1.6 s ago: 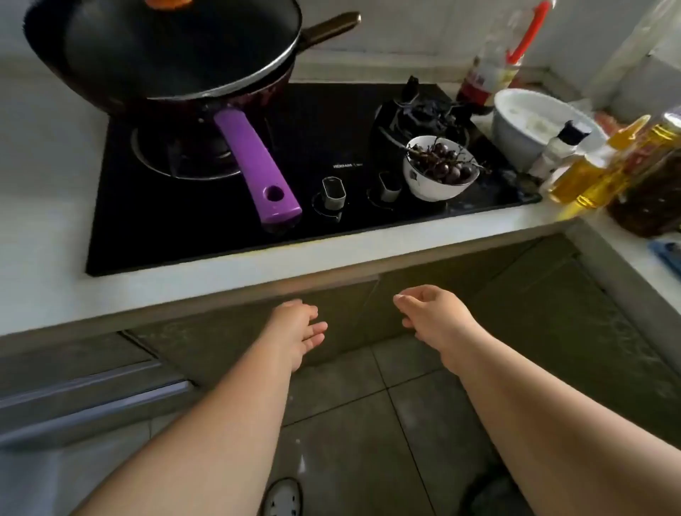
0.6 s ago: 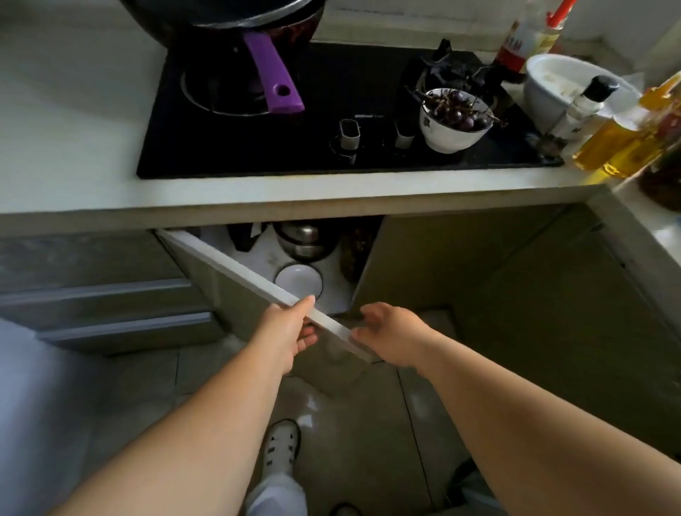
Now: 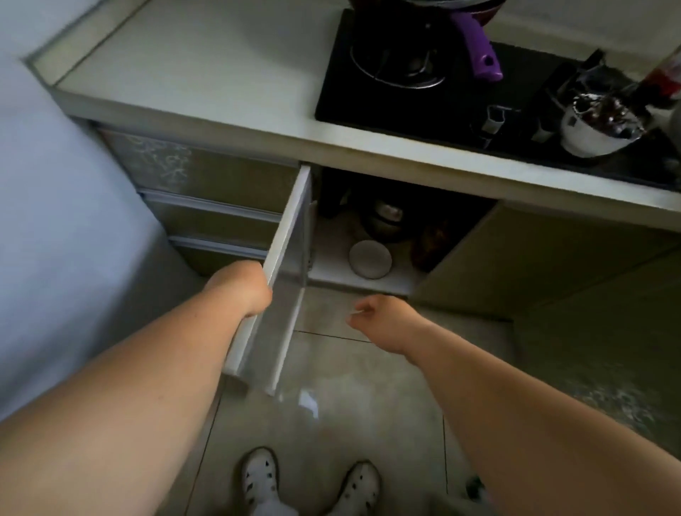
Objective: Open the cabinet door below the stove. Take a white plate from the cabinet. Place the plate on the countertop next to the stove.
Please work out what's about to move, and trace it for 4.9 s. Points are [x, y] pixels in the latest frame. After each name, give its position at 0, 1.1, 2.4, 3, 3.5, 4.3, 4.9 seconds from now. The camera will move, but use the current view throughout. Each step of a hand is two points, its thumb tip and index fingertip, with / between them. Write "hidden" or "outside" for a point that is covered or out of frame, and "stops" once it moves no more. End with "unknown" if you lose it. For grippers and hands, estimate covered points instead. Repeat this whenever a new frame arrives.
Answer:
olive-green cabinet door: [279, 289] [208, 259] stops
white plate with dark rim: [370, 259] [370, 259] [369, 260] [364, 270] [373, 252] [333, 125] [260, 47]
left hand: [266, 288]/[256, 289] [348, 271]/[348, 268] [332, 284]/[334, 284] [344, 274]/[344, 267] [336, 263]/[338, 250] [269, 149]/[265, 131] [208, 63]/[212, 49]
right hand: [347, 314]/[353, 303] [393, 274]/[388, 278] [376, 278]/[378, 278] [387, 286]/[387, 276] [407, 268]/[404, 267] [402, 139]/[387, 137] [322, 68]/[307, 66]

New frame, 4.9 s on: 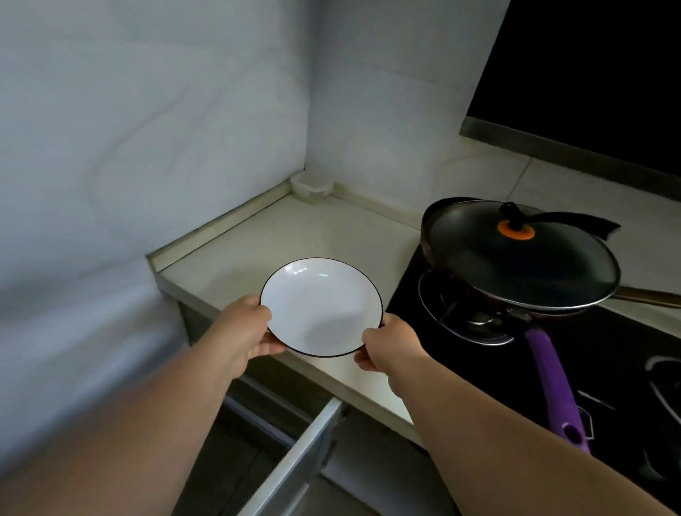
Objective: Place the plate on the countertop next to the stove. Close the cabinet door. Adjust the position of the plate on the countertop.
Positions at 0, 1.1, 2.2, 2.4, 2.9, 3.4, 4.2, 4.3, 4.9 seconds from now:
olive-green cabinet door: [300, 468] [300, 468] outside [369, 514] [423, 514] [409, 484] [377, 469] stops
white plate with dark rim: [321, 307] [316, 278] stops
left hand: [269, 314]/[278, 300] [254, 322]/[259, 317] outside outside outside/[463, 509] [424, 515]/[419, 485] [289, 372]/[297, 359] [277, 329]/[282, 325] [272, 265]/[282, 270]
right hand: [374, 338]/[362, 325] [351, 347]/[357, 337] outside outside outside outside/[514, 501] [401, 391]/[391, 388] [380, 353]/[372, 350] [345, 296]/[354, 295]

